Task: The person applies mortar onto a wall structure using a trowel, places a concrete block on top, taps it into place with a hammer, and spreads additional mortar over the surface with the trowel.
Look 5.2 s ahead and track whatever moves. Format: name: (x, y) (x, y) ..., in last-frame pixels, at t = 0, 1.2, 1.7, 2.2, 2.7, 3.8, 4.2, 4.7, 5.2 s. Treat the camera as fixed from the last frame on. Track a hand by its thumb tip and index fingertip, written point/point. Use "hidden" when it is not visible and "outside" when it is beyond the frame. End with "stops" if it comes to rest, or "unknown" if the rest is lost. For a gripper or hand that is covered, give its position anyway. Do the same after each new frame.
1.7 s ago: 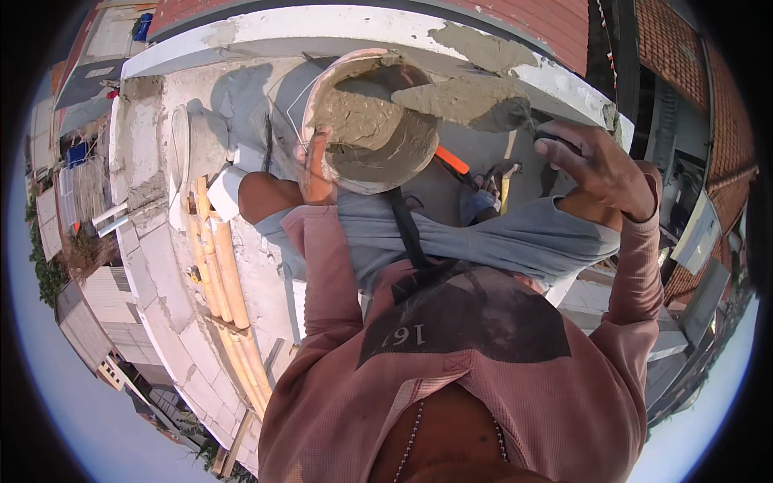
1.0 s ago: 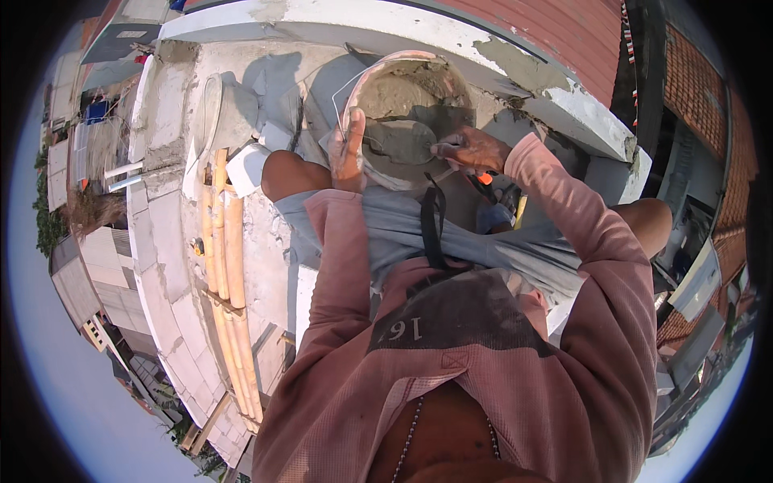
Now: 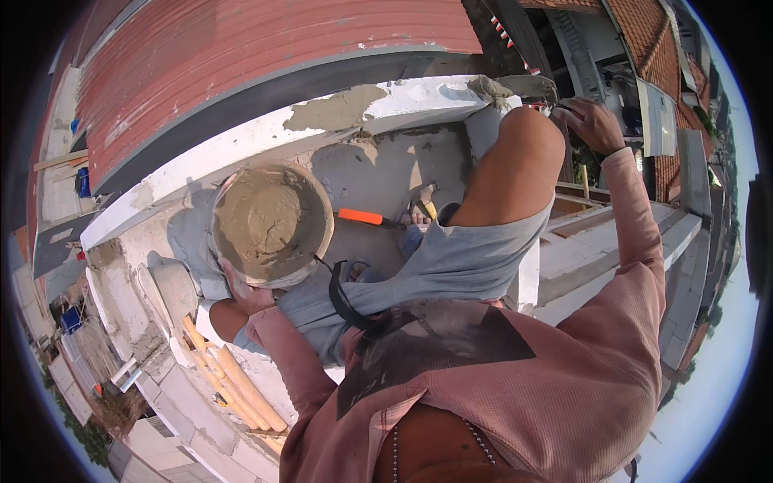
mortar trowel with orange handle: (531, 91) (483, 101) (512, 101) (500, 101) (534, 104) (512, 94) (502, 101) (495, 99) (541, 95)
left hand: (222, 265)/(230, 249) (216, 264)/(221, 252) (220, 264)/(216, 251) (212, 264)/(216, 249) (212, 266)/(219, 251) (214, 263)/(220, 247) (218, 265)/(221, 251) (218, 262)/(222, 249) (247, 277)/(244, 264)
right hand: (557, 111)/(560, 105) (470, 143)/(481, 146) (495, 139)/(503, 142) (481, 138)/(492, 137) (507, 142)/(517, 144) (491, 132)/(501, 134) (489, 127)/(488, 135) (482, 136)/(491, 138) (525, 135)/(519, 135)

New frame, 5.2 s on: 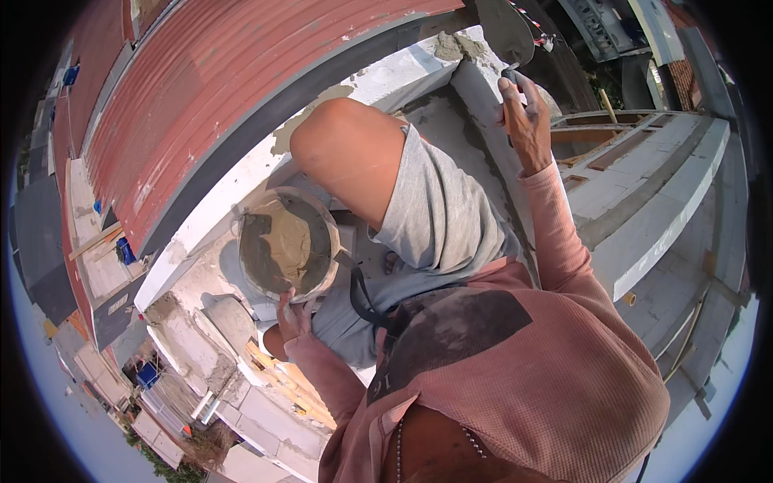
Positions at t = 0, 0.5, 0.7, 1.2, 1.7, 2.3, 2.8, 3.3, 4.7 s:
mortar trowel with orange handle: (507, 34) (260, 173) (275, 217) (293, 212) (367, 183) (328, 182) (336, 253) (312, 267) (425, 163)
round mortar bucket: (287, 244) (283, 259) (284, 260) (284, 260) (288, 256) (269, 272) (276, 279) (271, 266) (289, 284)
left hand: (287, 291)/(283, 280) (293, 298)/(290, 289) (268, 309)/(261, 296) (241, 308)/(239, 296) (252, 277)/(262, 278) (235, 275)/(257, 277) (249, 283)/(267, 286) (254, 289)/(261, 281) (300, 319)/(321, 311)
right hand: (503, 83)/(501, 84) (327, 181)/(342, 180) (316, 224)/(334, 204) (340, 213)/(341, 194) (422, 153)/(392, 155) (383, 177)/(373, 156) (346, 230)/(353, 216) (339, 253)/(354, 246) (520, 198)/(515, 197)

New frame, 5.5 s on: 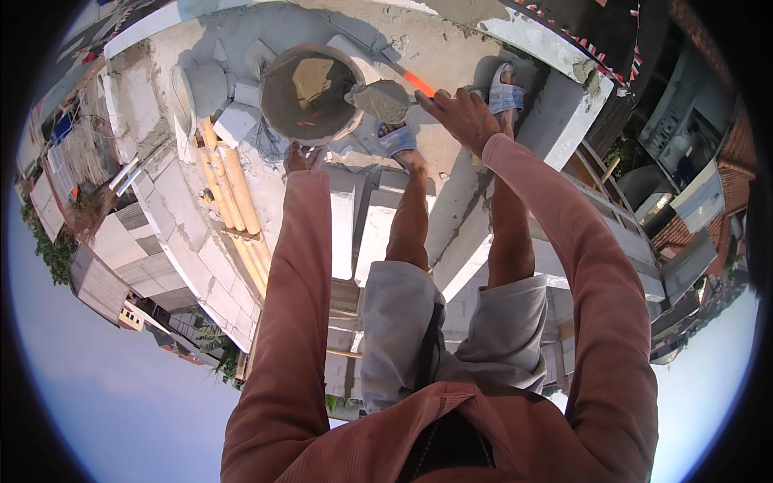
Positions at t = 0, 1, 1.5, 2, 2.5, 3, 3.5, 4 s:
mortar trowel with orange handle: (384, 100) (597, 167) (625, 159) (619, 162) (576, 103) (564, 95) (580, 103) (575, 109)
left hand: (293, 136)/(300, 133) (509, 54)/(478, 63) (510, 38)/(486, 48) (516, 41)/(482, 47) (484, 25)/(462, 37) (489, 42)/(465, 43) (483, 25)/(462, 31) (508, 45)/(479, 48)
right hand: (450, 113)/(423, 92) (590, 224)/(585, 221) (620, 219)/(611, 214) (618, 221)/(613, 223) (573, 156)/(570, 151) (563, 138)/(555, 135) (585, 149)/(566, 147) (581, 157)/(571, 157)

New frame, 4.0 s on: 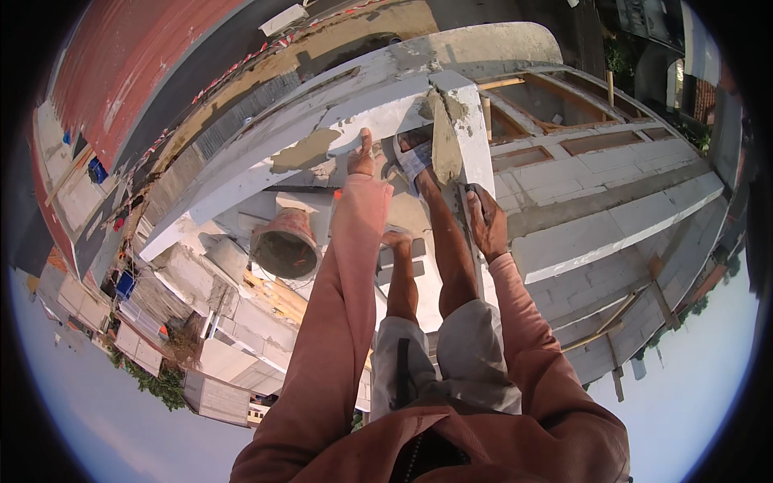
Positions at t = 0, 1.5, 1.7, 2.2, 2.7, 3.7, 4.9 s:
mortar trowel with orange handle: (446, 147) (416, 201) (423, 200) (374, 238) (346, 75) (338, 104) (329, 109)
left hand: (368, 127)/(362, 135) (355, 138)/(361, 146) (356, 225)/(363, 220) (305, 293)/(310, 294) (420, 356)/(412, 348) (427, 364)/(424, 359) (425, 368)/(424, 363)
right hand: (471, 195)/(471, 193) (436, 259)/(443, 242) (449, 261)/(455, 240) (409, 257)/(422, 236) (352, 58)/(384, 44) (341, 83)/(356, 64) (341, 78)/(370, 61)

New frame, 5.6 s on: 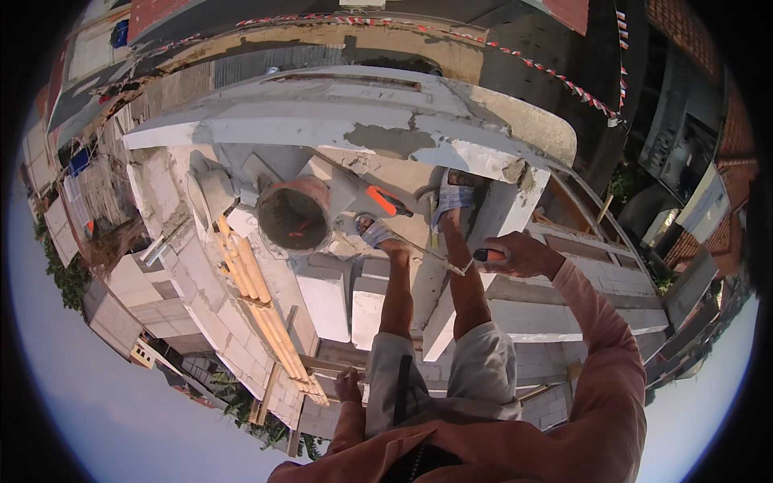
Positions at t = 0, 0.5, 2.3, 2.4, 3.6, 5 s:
mortar trowel with orange handle: (429, 254) (352, 251) (469, 189) (485, 180) (513, 142) (298, 220)
left hand: (354, 369)/(348, 365) (292, 262)/(296, 256) (289, 262)/(291, 260) (291, 267)/(292, 266) (305, 338)/(299, 336) (283, 234)/(281, 230)
right hand: (480, 271)/(478, 253) (395, 249)/(391, 229) (509, 197)/(513, 182) (531, 190)/(535, 176) (539, 134)/(532, 125) (315, 206)/(312, 200)

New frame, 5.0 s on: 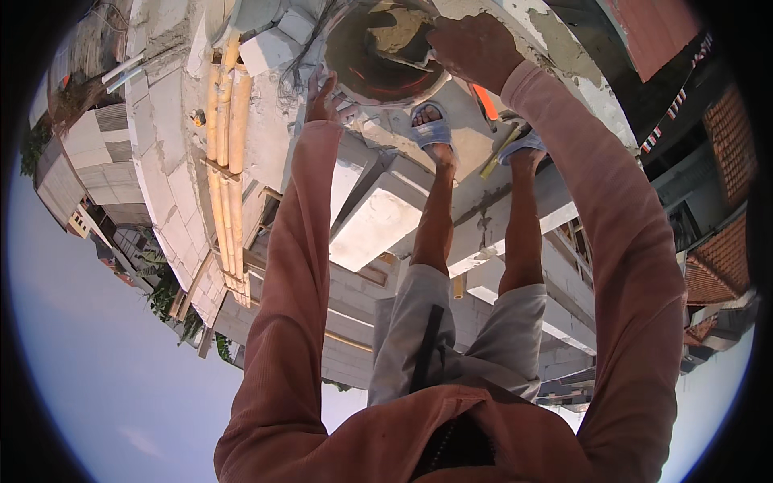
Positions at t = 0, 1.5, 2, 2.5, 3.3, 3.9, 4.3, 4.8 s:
mortar trowel with orange handle: (401, 58) (387, 82) (571, 162) (647, 149) (639, 138) (653, 166) (657, 182) (613, 169)
round mortar bucket: (386, 51) (400, 62) (363, 64) stops
left hand: (334, 76)/(320, 76) (363, 108)/(341, 95) (327, 151)/(302, 146) (334, 213)/(303, 198) (303, 231)/(278, 214) (312, 238)/(284, 222) (320, 249)/(295, 233) (294, 246)/(273, 227)
right hand: (443, 53)/(441, 44) (407, 123)/(403, 118) (613, 194)/(602, 184) (666, 168)/(666, 166) (654, 140)/(654, 134) (668, 192)/(670, 193) (655, 217)/(661, 212) (607, 201)/(609, 202)

